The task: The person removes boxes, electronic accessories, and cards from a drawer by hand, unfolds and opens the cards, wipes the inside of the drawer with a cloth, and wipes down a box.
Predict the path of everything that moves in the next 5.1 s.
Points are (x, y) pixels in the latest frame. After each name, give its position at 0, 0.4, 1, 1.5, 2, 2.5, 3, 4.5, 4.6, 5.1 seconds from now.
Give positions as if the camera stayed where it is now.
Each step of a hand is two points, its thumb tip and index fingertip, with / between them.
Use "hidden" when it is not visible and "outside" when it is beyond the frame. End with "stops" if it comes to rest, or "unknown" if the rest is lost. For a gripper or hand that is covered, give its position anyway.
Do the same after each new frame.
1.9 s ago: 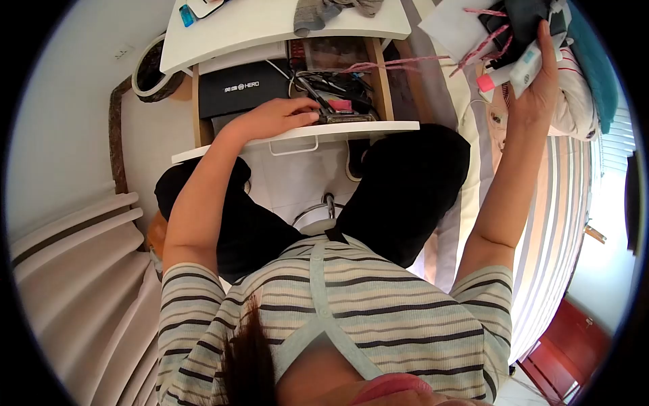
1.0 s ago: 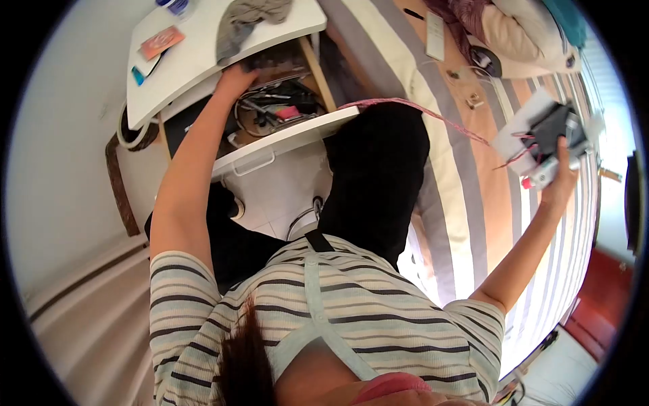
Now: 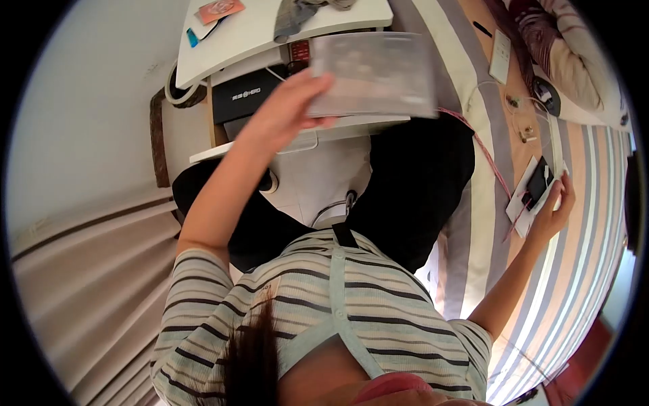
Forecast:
bunch of papers, black pouch, tube and pink cord: (533, 191) (511, 213) stops
clear plastic case: (371, 75) (524, 145) (511, 161) (511, 161) (511, 161) (511, 161) (511, 161) (511, 161) (511, 161) hidden
bundle of cables and electronic accessories: (325, 92) (325, 92) (325, 92) (319, 91) (319, 91) (320, 90) (323, 81) (553, 110) (556, 137) (528, 151)
left hand: (330, 72)/(338, 76) (454, 146)/(457, 137) (247, 115)/(244, 83) (243, 114)/(244, 77) (241, 116)/(242, 79) (243, 114)/(245, 76) (241, 116)/(242, 78) (246, 117)/(248, 72) (244, 117)/(244, 71) (242, 118)/(235, 77)
right hand: (557, 182)/(565, 175) (543, 181)/(544, 171) (384, 95)/(382, 67) (325, 87)/(317, 55) (309, 84)/(311, 56) (306, 92)/(312, 67) (314, 81)/(312, 61) (552, 95)/(562, 82) (554, 127)/(568, 111) (529, 141)/(547, 132)

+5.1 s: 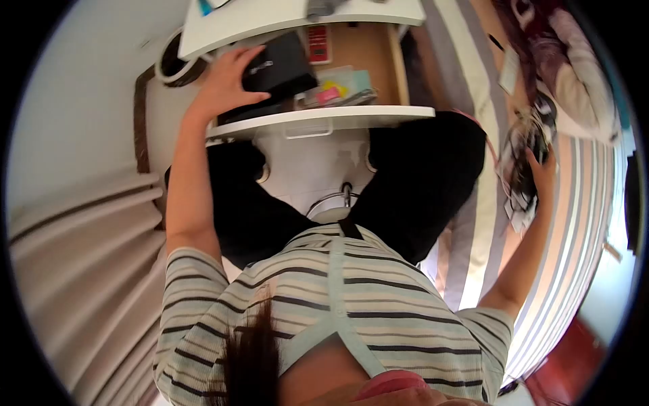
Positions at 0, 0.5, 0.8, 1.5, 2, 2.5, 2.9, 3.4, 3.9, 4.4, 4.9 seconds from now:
black HERO box: (266, 69) (265, 73) (266, 73) (265, 73) (258, 80) (256, 65) (287, 128) (316, 149) (304, 152) (296, 165) (294, 166)
left hand: (262, 94)/(261, 48) (274, 92)/(269, 51) (273, 92)/(268, 52) (271, 87)/(268, 52) (274, 92)/(272, 58) (218, 52)/(225, 49) (209, 149)/(235, 99) (262, 185)/(300, 133) (270, 183)/(269, 116) (269, 183)/(279, 126) (258, 186)/(292, 140)
right hand: (530, 149)/(545, 142) (443, 79)/(446, 55) (292, 58)/(310, 61) (312, 41)/(312, 57) (292, 62)/(300, 71) (304, 43)/(303, 55) (365, 116)/(374, 86) (351, 198)/(362, 167) (315, 216)/(361, 142) (309, 219)/(322, 153) (304, 226)/(310, 160)

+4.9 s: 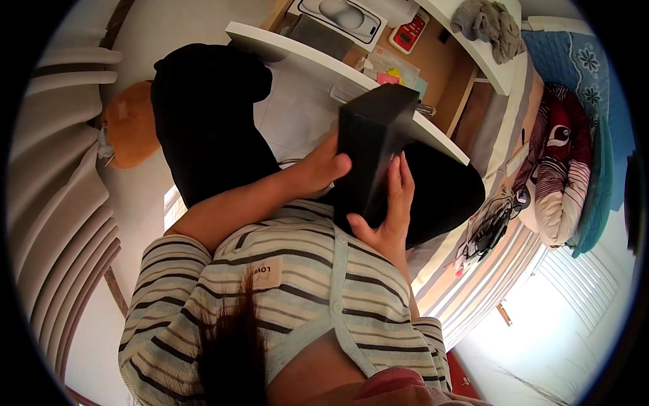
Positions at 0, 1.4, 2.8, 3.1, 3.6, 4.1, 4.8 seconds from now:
black HERO box: (373, 152) (513, 193) (516, 177) stops
grey fabric pouch: (321, 39) (321, 39) outside outside outside stops
small white wrapper: hidden (410, 82) (371, 52) outside outside stops
white iPhone box: (341, 14) (341, 14) (341, 14) (341, 14) (341, 14) (350, 20) (414, 39)
left hand: (352, 166)/(370, 117) (374, 119)/(380, 97) outside outside outside (338, 0)/outside outside
right hand: (344, 217)/(394, 158) (518, 194)/(521, 195) (382, 49)/(384, 49) (442, 15)/(441, 9) (455, 15)/(463, 8) (376, 31)/(373, 34) (469, 50)/(461, 42)

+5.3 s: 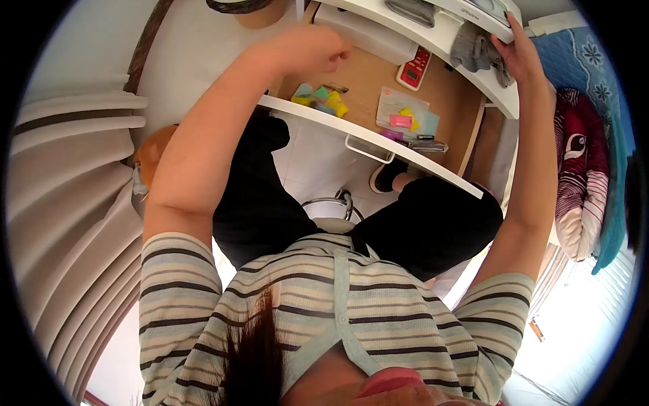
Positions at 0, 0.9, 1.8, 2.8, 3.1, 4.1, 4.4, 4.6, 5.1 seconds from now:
white iPhone box: (479, 14) hidden hidden hidden hidden hidden (494, 35) stops
small dark printed case: (427, 145) (429, 114) (448, 87) stops
bunch of blue and yellow packets: (322, 99) (343, 96) (369, 86) (405, 90) (405, 84) (381, 106) stops
small dark metal clip: (337, 87) hidden hidden (422, 101) (432, 96) (417, 74) (381, 54) (368, 51) (281, 20)
left hand: (336, 60)/(342, 51) (329, 100)/(342, 90) (366, 93)/(380, 88) (421, 94)/(419, 87) (418, 78)/(420, 83) (416, 78)/(417, 77) (393, 40)/(397, 65) (376, 35)/(380, 61) (291, 19)/(294, 25)
right hand: (507, 16)/(499, 17) (440, 127)/(439, 110) (427, 106)/(426, 80) (440, 102)/(438, 82) (453, 96)/(443, 88) (445, 98)/(440, 87) (434, 98)/(426, 93) (422, 105)/(418, 100) (407, 146)/(398, 126)

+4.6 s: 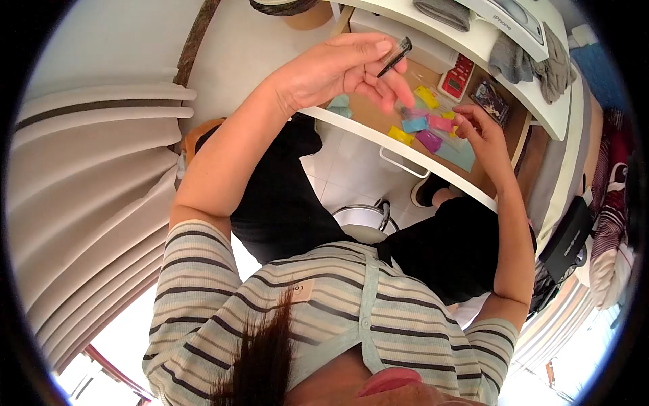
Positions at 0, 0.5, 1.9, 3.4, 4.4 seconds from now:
small dark metal clip: (396, 57) (313, 28) hidden hidden hidden
white sleeve with orange logo: (443, 113) (443, 113) (440, 128) (452, 104) (467, 113)
pink packet: (440, 123) (428, 139) (426, 132) stops
left hand: (391, 39)/(401, 68) (311, 26)/(317, 31) (389, 120)/(399, 105) (443, 87)/(436, 80) (435, 90)/(449, 82)
right hand: (459, 118)/(457, 113) (443, 162)/(435, 139) (445, 147)/(451, 113) (474, 110)/(466, 114) (486, 122)/(487, 111)

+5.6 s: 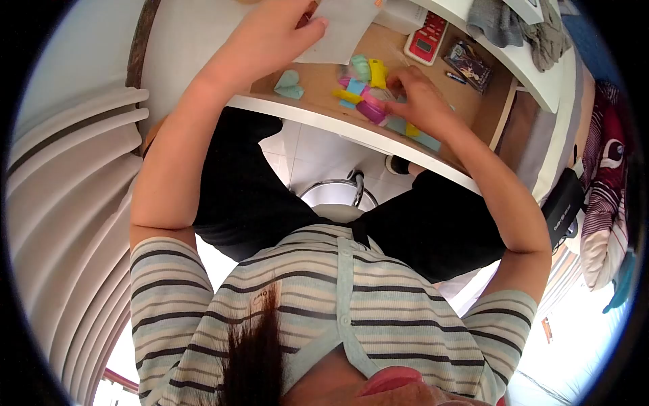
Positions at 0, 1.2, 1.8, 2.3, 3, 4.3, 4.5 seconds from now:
bunch of blue and yellow packets: (361, 81) (347, 91) (338, 99) (317, 94) hidden hidden hidden
white sleeve with orange logo: (343, 26) (315, 30) (316, 28) (284, 28) (423, 49) (404, 77) (397, 81)
folded mint-green paper: (289, 84) (289, 84) (289, 84) (290, 78) (422, 67) (409, 74) (408, 71)
left hand: (324, 20)/(329, 2) (293, 20)/(309, 1) (295, 18)/outside (263, 9)/outside (408, 106)/(415, 57) (401, 80)/(416, 65) (406, 60)/(414, 60)
right hand: (384, 105)/(396, 83) (366, 104)/(369, 78) (335, 108)/(331, 93) (296, 71)/(292, 60) (421, 77)/(418, 95) (407, 95)/(429, 71) (417, 96)/(437, 65)

